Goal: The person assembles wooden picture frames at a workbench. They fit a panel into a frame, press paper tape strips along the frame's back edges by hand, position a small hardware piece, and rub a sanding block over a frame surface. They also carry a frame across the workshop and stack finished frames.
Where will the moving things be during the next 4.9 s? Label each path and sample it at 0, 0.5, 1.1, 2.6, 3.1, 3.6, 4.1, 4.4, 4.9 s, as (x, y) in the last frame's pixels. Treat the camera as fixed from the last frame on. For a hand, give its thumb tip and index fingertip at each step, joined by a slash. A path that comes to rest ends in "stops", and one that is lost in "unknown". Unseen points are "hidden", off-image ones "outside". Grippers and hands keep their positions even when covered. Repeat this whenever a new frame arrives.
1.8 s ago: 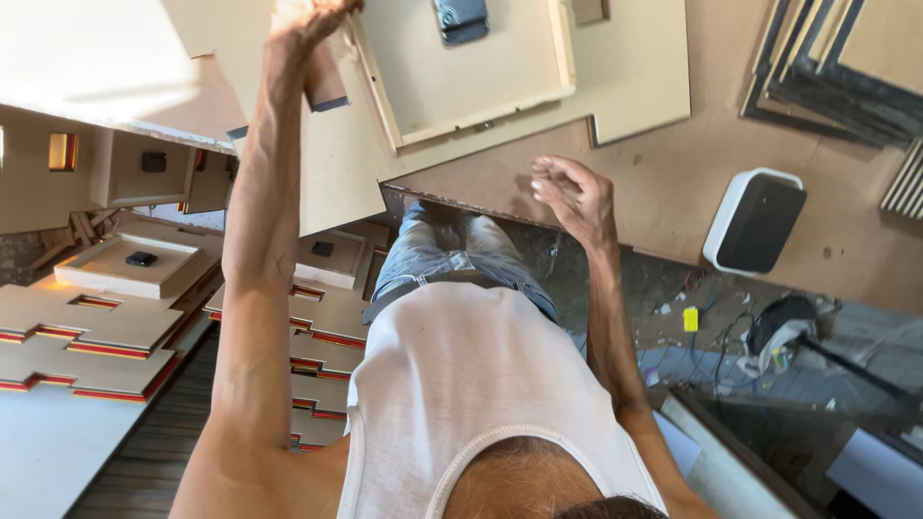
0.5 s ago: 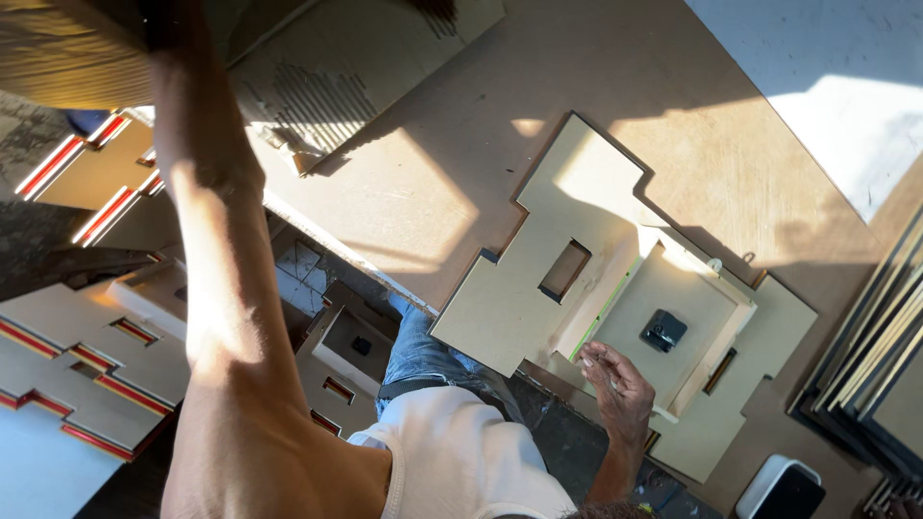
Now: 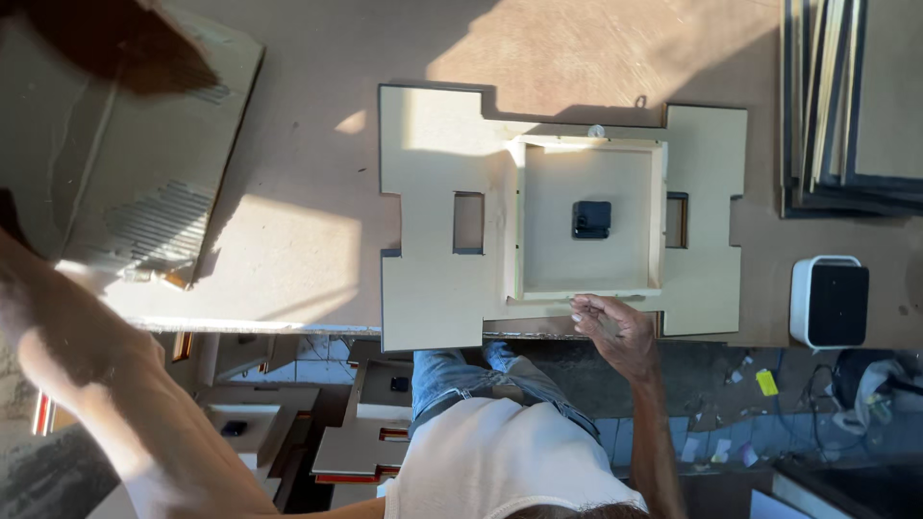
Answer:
brown paper tape strip: hidden hidden (546, 283) (804, 289) (785, 281) (788, 278) (802, 268) (796, 293) (791, 271)
right hand: (578, 318)/(579, 297) (527, 327)/(527, 306) (537, 311)/(555, 254) (798, 304)/(820, 301) (783, 331)/(806, 323) (816, 380)/(829, 378) (795, 325)/(807, 322) (786, 317)/(806, 315) (772, 317)/(796, 315)

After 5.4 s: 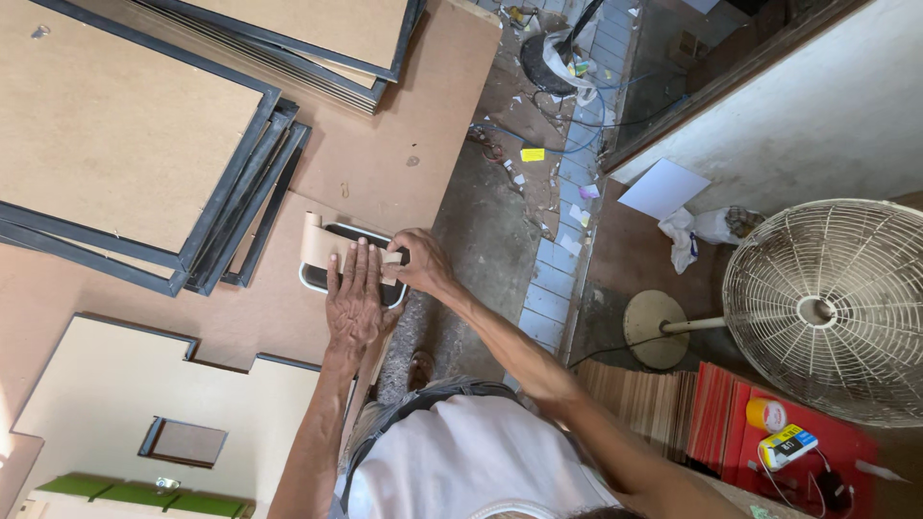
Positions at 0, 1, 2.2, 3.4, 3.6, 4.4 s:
brown paper tape strip: (339, 248) (346, 237) (403, 267) (395, 288) stops
right hand: (385, 268)/(390, 249) (394, 270)/(393, 259) (444, 291)/(442, 289) (437, 309)/(445, 310) (435, 309)/(445, 310) (435, 307)/(433, 303)

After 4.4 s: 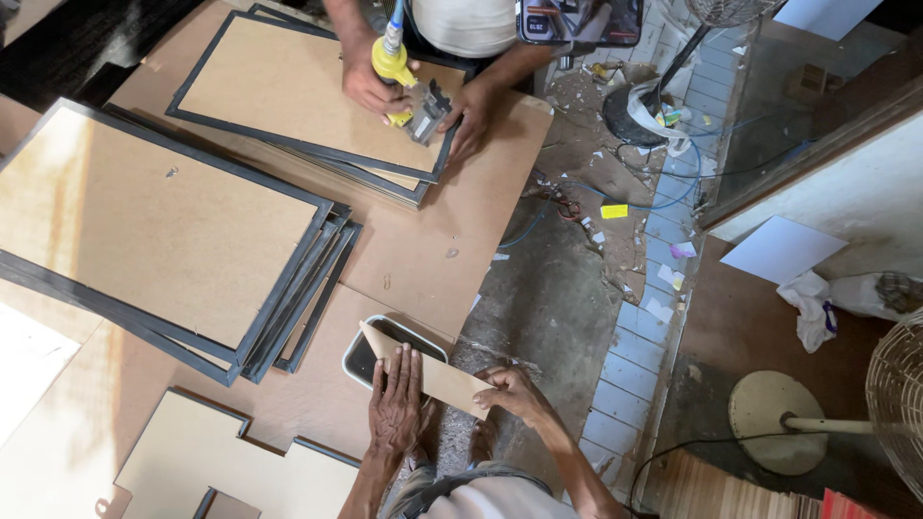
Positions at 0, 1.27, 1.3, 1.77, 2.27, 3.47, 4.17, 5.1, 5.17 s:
brown paper tape strip: (437, 376) (434, 374) (435, 373) (433, 364) (427, 362) (470, 393) (479, 356) outside outside
white tub with black sponge pad: (392, 358) (392, 358) (392, 358) (392, 358) (392, 358) (402, 341) (398, 317) (375, 376) (375, 376)
left hand: (435, 398)/(414, 351) (434, 403)/(411, 351) (432, 407)/(411, 352) (399, 343)/(379, 300) unknown
right hand: (476, 398)/(477, 392) (475, 399)/(475, 393) (477, 399)/(477, 395) (484, 396)/(483, 391) (483, 398)/(483, 391) (519, 429)/(519, 423) (527, 370)/(527, 370) outside outside

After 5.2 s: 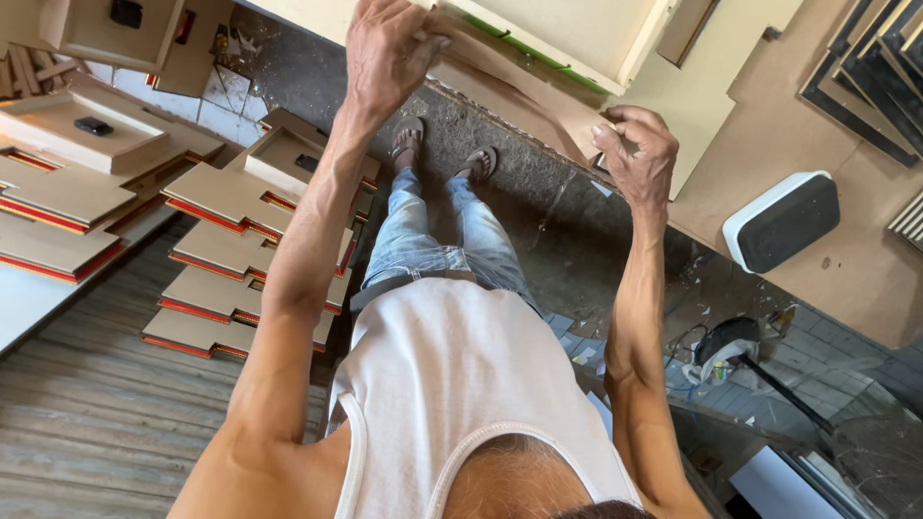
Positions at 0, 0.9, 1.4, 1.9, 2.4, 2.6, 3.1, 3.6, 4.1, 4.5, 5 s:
brown paper tape strip: (519, 89) (517, 76) (514, 74) (521, 69) (501, 72) (497, 59) (513, 67) (508, 73) (507, 77) (500, 73) (478, 64)
left hand: (440, 38)/(435, 32) (440, 4)/(420, 25) (434, 16)/(399, 47) (443, 18)/(426, 11) (444, 14)/outside (448, 14)/outside (480, 36)/(485, 13) (425, 20)/outside (500, 132)/(521, 80) (464, 104)/(468, 53) (571, 103)/(598, 73)
right hand: (596, 131)/(603, 131) (597, 109)/(607, 114) (601, 105)/(614, 115) (601, 106)/(650, 88) (470, 32)/outside (504, 50)/(535, 20) (547, 77)/(564, 60) (602, 90)/(601, 67) (518, 145)/(542, 97) (580, 174)/(614, 138) (555, 134)/(570, 115)

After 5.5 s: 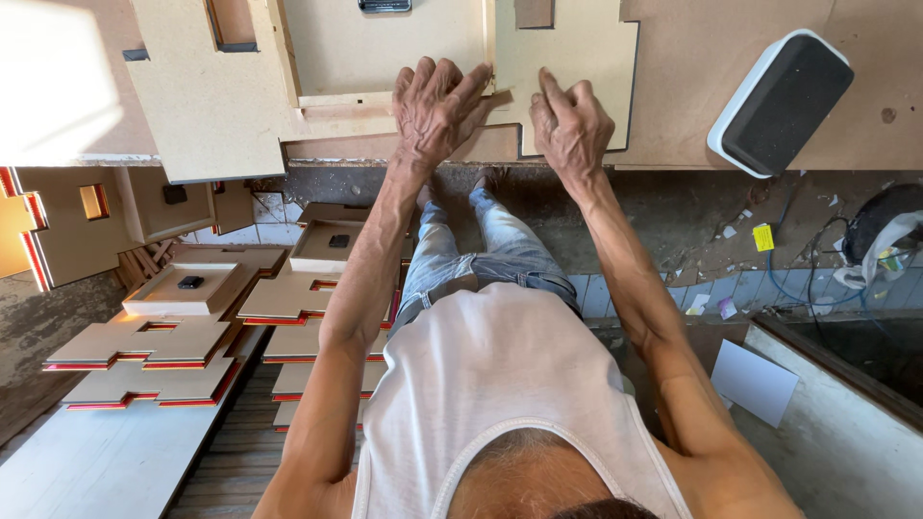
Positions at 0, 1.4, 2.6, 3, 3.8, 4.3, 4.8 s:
left hand: (494, 99)/(483, 57) (489, 98)/(459, 42) (458, 67)/(449, 40) (473, 77)/(463, 48) (488, 95)/(461, 44) (479, 98)/(459, 46) (477, 87)/(464, 41)
right hand: (530, 97)/(539, 74) (504, 104)/(483, 92) (533, 114)/(535, 74) (473, 131)/(480, 82) (491, 91)/(484, 76) (507, 91)/(481, 76) (501, 109)/(489, 63)

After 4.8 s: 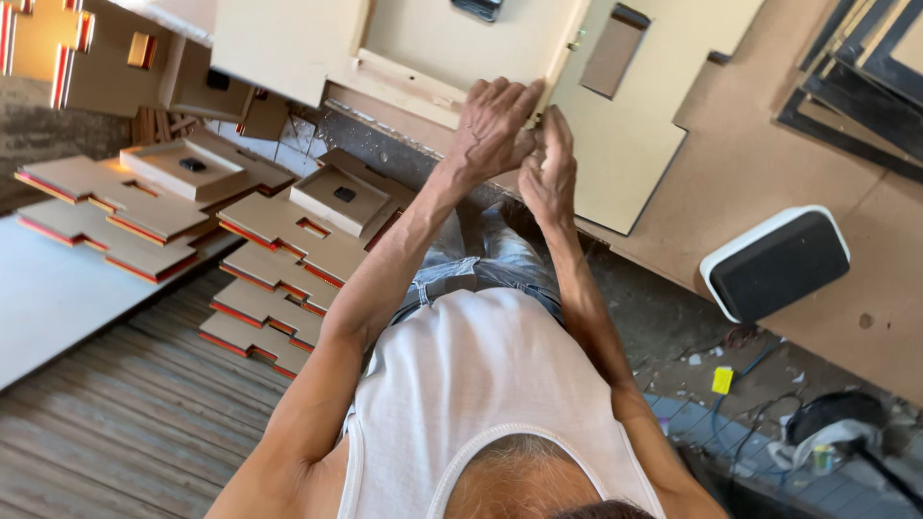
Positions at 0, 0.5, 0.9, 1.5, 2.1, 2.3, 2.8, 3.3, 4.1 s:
notched wooden clock frame panel: (469, 50) (469, 50) (469, 50) (469, 50) (469, 50) (469, 50) (469, 50) (491, 36) outside
brown paper tape strip: (433, 98) (460, 108) (460, 114) (460, 114) (427, 100) (423, 98) (428, 88) (431, 77) hidden
left hand: (528, 123)/(535, 78) (424, 88)/(403, 10) (396, 40)/outside (405, 45)/outside (533, 126)/(524, 88) (525, 120)/(526, 87) (536, 100)/(532, 79) (555, 96)/(549, 67) outside
right hand: (541, 152)/(548, 107) (539, 161)/(575, 109) (526, 173)/(581, 128) (557, 153)/(597, 108) (583, 151)/(587, 124) (579, 148)/(581, 122) (613, 126)/(625, 92) (633, 127)/(673, 79) (436, 150)/(446, 126)

